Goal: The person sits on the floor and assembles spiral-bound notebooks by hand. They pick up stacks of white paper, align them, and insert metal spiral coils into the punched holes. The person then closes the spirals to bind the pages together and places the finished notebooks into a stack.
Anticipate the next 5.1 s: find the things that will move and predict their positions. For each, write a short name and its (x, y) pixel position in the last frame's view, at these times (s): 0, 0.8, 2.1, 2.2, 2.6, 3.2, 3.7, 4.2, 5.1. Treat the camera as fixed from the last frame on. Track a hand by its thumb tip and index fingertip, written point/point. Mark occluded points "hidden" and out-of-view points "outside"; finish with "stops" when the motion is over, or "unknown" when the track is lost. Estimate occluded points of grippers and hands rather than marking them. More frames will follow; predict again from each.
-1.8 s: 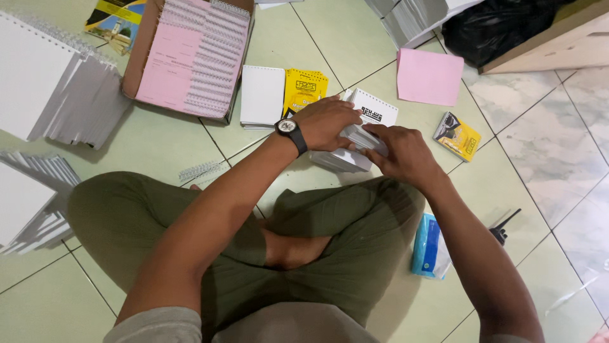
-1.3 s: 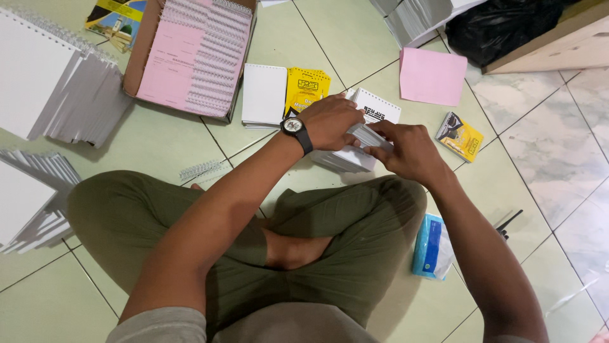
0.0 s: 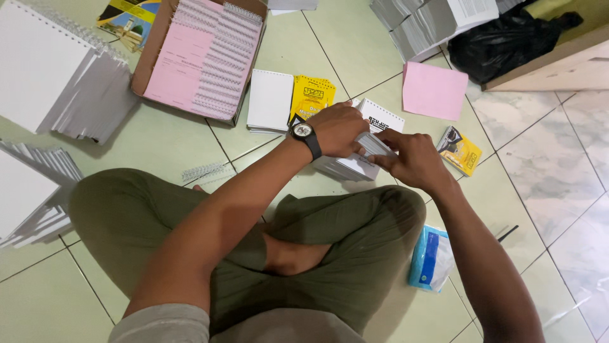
white punched paper stack with black logo: (377, 125) (379, 123) (378, 124) (379, 123) (380, 124) (381, 125) (407, 120) (405, 138) (413, 136)
left hand: (366, 151)/(364, 133) (365, 150)/(363, 134) (354, 157)/(365, 128) (359, 153)/(372, 125) (367, 152)/(386, 132) (360, 151)/(382, 129) (356, 164)/(359, 158) (357, 156)/(363, 150) (353, 163)/(361, 144)
right hand: (372, 158)/(376, 139) (373, 158)/(374, 138) (372, 156)/(376, 138) (373, 157)/(377, 138) (373, 160)/(379, 139) (374, 163)/(376, 145) (408, 146)/(428, 124) (391, 163)/(390, 141) (363, 170)/(373, 149)

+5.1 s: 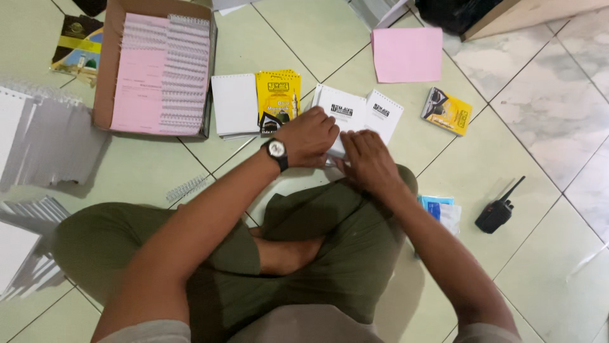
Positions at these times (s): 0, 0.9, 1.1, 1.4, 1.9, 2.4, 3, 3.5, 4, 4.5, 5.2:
left hand: (325, 151)/(329, 130) (329, 148)/(322, 133) (328, 147)/(323, 133) (329, 146)/(326, 135) (330, 143)/(325, 134) (329, 144)/(327, 133) (333, 144)/(324, 134) (334, 144)/(323, 134) (334, 144)/(324, 133) (334, 144)/(325, 134) (329, 143)/(333, 128)

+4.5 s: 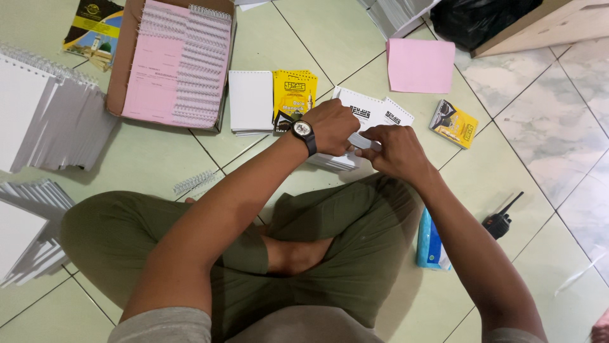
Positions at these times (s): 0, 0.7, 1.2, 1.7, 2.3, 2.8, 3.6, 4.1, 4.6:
white punched paper stack with black logo: (359, 118) (360, 119) (359, 123) (344, 222) (250, 156) stops
white punched paper stack with black logo: hidden hidden hidden (346, 131) (346, 131) (346, 131) (349, 120) stops
left hand: (352, 148)/(344, 137) (345, 147)/(351, 132) (331, 171)/(343, 155) (318, 148)/(342, 150) (328, 151)/(332, 154) (322, 171)/(341, 143) (335, 154)/(344, 134) (339, 148)/(341, 137) (342, 150)/(342, 135)
right hand: (359, 154)/(362, 138) (358, 156)/(362, 137) (363, 153)/(365, 131) (379, 241)/(399, 250) (251, 206)/(251, 196) (339, 182)/(352, 147) (349, 161)/(355, 141) (352, 157)/(356, 140) (352, 155)/(355, 139)

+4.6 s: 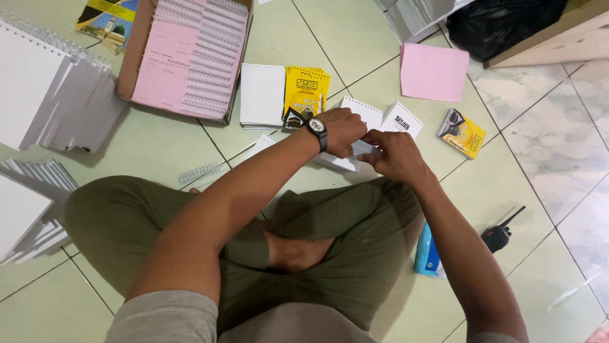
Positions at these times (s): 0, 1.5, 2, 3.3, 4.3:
right hand: (361, 158)/(365, 142) (359, 157)/(363, 143) (358, 158)/(363, 144) (333, 176)/(331, 170) (351, 161)/(351, 166)

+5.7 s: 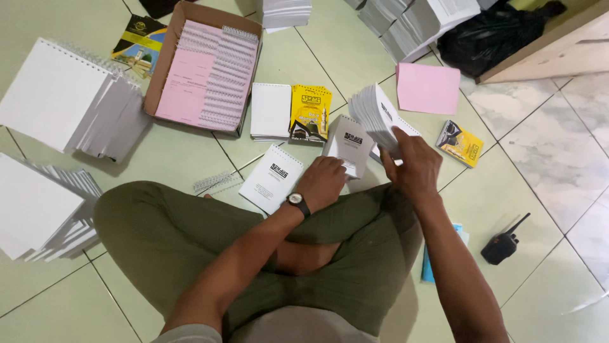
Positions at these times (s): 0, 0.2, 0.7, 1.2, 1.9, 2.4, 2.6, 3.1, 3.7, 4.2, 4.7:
white punched paper stack with black logo: (383, 119) (344, 148) (272, 169) (273, 180) (269, 174) stops
white punched paper stack with black logo: (350, 146) (350, 146) (350, 146) (350, 146) (350, 146) (352, 136) (353, 134) stops
left hand: (346, 177)/(344, 171) (297, 130)/(331, 135) (256, 159)/(247, 160) (258, 190)/(238, 170) (324, 172)/(345, 149) (335, 161)/(348, 142) (333, 163)/(347, 140) (337, 161)/(344, 143) (341, 157)/(341, 145) stops
right hand: (384, 147)/(393, 129) (364, 177)/(359, 160) (299, 181)/(311, 174) (290, 190)/(308, 181) (344, 185)/(349, 152) (348, 170)/(355, 155) (350, 170)/(354, 151) (354, 166)/(354, 150) (356, 160)/(355, 147) stops

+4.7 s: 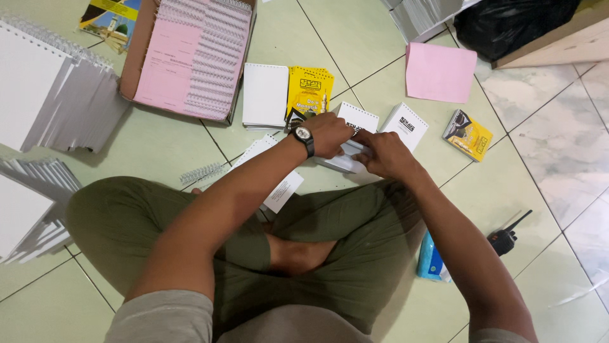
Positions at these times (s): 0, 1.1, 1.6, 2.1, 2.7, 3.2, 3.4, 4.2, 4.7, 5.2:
left hand: (342, 154)/(341, 139) (338, 148)/(344, 141) (339, 148)/(346, 141) (341, 150)/(342, 145) (338, 154)/(343, 144) (340, 152)/(341, 145) (341, 150)/(341, 147) (333, 164)/(345, 140) (338, 152)/(340, 148) (330, 174)/(338, 165)
right hand: (356, 158)/(355, 142) (351, 173)/(356, 135) (355, 167)/(358, 137) (353, 172)/(355, 131) (355, 167)/(356, 130) (353, 176)/(352, 129) (353, 175)/(355, 129) (357, 167)/(351, 130) (356, 159)/(354, 131) (364, 161)/(365, 134)

